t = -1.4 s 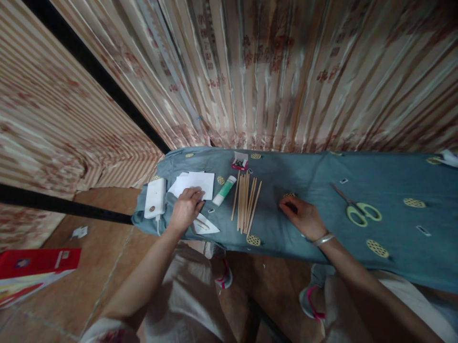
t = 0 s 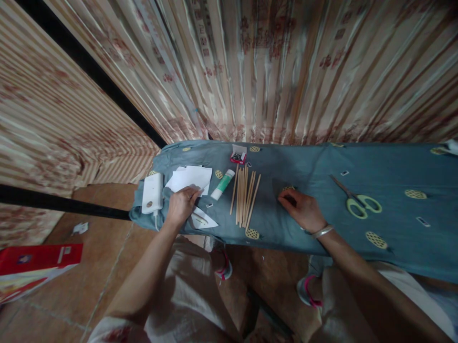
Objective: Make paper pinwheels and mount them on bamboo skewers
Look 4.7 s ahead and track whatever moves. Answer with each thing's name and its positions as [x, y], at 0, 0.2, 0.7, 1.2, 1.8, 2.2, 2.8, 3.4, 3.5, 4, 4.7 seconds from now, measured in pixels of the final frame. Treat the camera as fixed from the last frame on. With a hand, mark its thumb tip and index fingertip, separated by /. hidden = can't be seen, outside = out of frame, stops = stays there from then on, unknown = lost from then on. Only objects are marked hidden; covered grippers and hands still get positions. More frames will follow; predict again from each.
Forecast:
white square paper sheet: [198, 178] [195, 179] [280, 190] [304, 209] [305, 205] [307, 202] [304, 216] [301, 214] [300, 213] stops
left hand: [199, 191]/[200, 193] [194, 188]/[196, 192] [272, 214]/[273, 211] [299, 229]/[303, 226] [294, 221]/[295, 217] [292, 202]/[288, 200] [299, 227]/[294, 215] [286, 219]/[289, 210] [286, 217]/[288, 207] [301, 249]/[305, 225] [301, 251]/[304, 225]
right hand: [280, 199]/[280, 201] [280, 198]/[280, 201] [301, 194]/[296, 190] [331, 227]/[314, 214] [318, 220]/[313, 220] [349, 205]/[340, 186] [320, 228]/[312, 228] [313, 213]/[311, 215] [311, 211]/[310, 213] [308, 209]/[309, 212] [308, 209]/[308, 206]

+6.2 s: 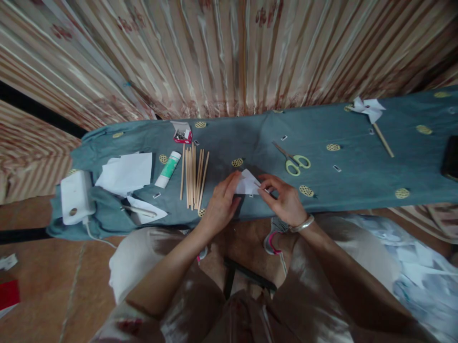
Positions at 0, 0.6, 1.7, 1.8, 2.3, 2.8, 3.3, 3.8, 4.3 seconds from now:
white square paper sheet: [248, 184] [251, 188] [243, 193] [243, 192] [243, 192] [245, 190] stops
left hand: [239, 197]/[243, 174] [241, 195]/[247, 194] [233, 205]/[235, 202] [233, 204]/[234, 197] [235, 204]/[240, 188] [240, 210]/[246, 193] [246, 216]/[246, 194] stops
right hand: [260, 190]/[260, 191] [269, 196]/[256, 194] [258, 197]/[256, 198] [257, 195]/[257, 197] [253, 189]/[255, 192] [251, 186]/[254, 189] [251, 185]/[254, 189] [250, 186]/[253, 188] [247, 195]/[251, 181]

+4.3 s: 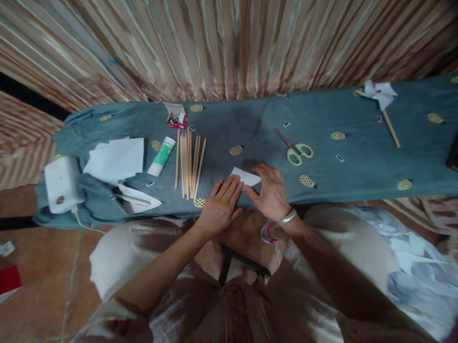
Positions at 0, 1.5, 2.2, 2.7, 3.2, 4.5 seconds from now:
white square paper sheet: [245, 177] [248, 165] [225, 141] [216, 131] [197, 115] [216, 124]
green-handled scissors: [294, 149] hidden [290, 147] [285, 149] [253, 163] [245, 166]
left hand: [242, 207]/[243, 183] [236, 167]/[234, 171] [215, 146]/[214, 158] [206, 135]/[208, 147] [189, 122]/[193, 139] [207, 130]/[208, 146]
right hand: [245, 184]/[249, 170] [268, 167]/[262, 166] [291, 154]/[291, 147] [285, 155]/[287, 153] [257, 163]/[241, 163] [248, 177]/[235, 170]

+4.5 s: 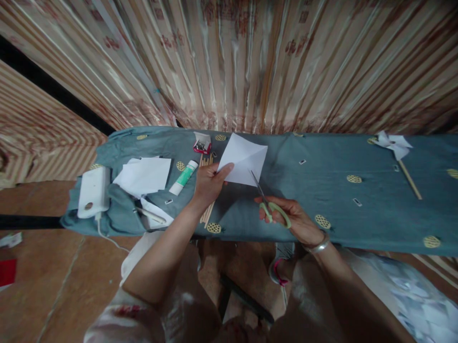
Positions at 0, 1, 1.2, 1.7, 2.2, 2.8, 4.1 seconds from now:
white square paper sheet: [243, 159] [241, 160] [245, 164] [246, 165] [246, 166] [246, 167] [271, 176]
green-handled scissors: [267, 202] [266, 203] [266, 203] [266, 202] [266, 203] [266, 202] [301, 175]
left hand: [235, 163]/[232, 176] [234, 165]/[231, 176] [238, 167]/[233, 179] [238, 168]/[232, 181] [239, 169]/[233, 182] [239, 170]/[234, 182] [262, 188]/[262, 180]
right hand: [270, 214]/[255, 201] [266, 214]/[256, 204] [267, 213]/[255, 204] [265, 212]/[255, 204] [265, 211]/[255, 204] [265, 211]/[255, 204] [281, 183]/[289, 176]

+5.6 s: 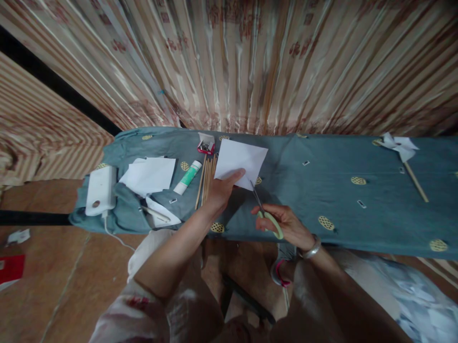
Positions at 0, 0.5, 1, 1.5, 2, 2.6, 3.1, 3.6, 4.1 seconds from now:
white square paper sheet: [240, 164] [242, 166] [242, 166] [246, 170] [250, 171] [251, 173] [252, 174] [252, 172] [241, 164]
green-handled scissors: [263, 211] [263, 210] [263, 210] [265, 210] [265, 210] [266, 209] [265, 208] [265, 207] [289, 204]
left hand: [245, 170]/[240, 168] [247, 172]/[242, 169] [246, 172]/[241, 170] [248, 180]/[244, 179] [251, 181]/[246, 182] [252, 183]/[246, 183] [252, 184]/[247, 182] [253, 184]/[248, 181] [242, 175]/[237, 171]
right hand: [256, 223]/[253, 217] [255, 224]/[253, 216] [255, 224]/[255, 216] [258, 225]/[256, 216] [257, 226]/[257, 215] [257, 223]/[257, 214] [256, 222]/[256, 214] [256, 220]/[257, 214] [281, 212]/[275, 206]

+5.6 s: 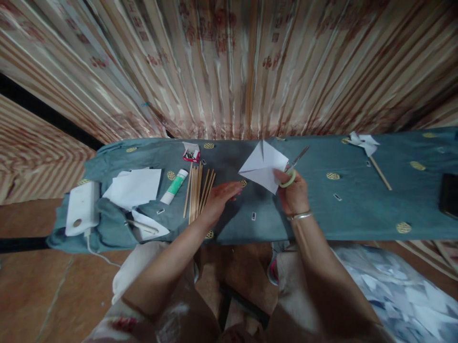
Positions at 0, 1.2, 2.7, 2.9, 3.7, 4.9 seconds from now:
white square paper sheet: [263, 166] [224, 164] [224, 167] [227, 169] [230, 171] [230, 172]
green-handled scissors: [291, 170] [244, 209] stops
left hand: [241, 186]/[243, 186] [215, 166]/[216, 168] [218, 167]/[218, 171] [220, 169]/[220, 171] [221, 170]/[221, 172] [223, 172]/[223, 179]
right hand: [272, 170]/[279, 169] [237, 218]/[234, 213] stops

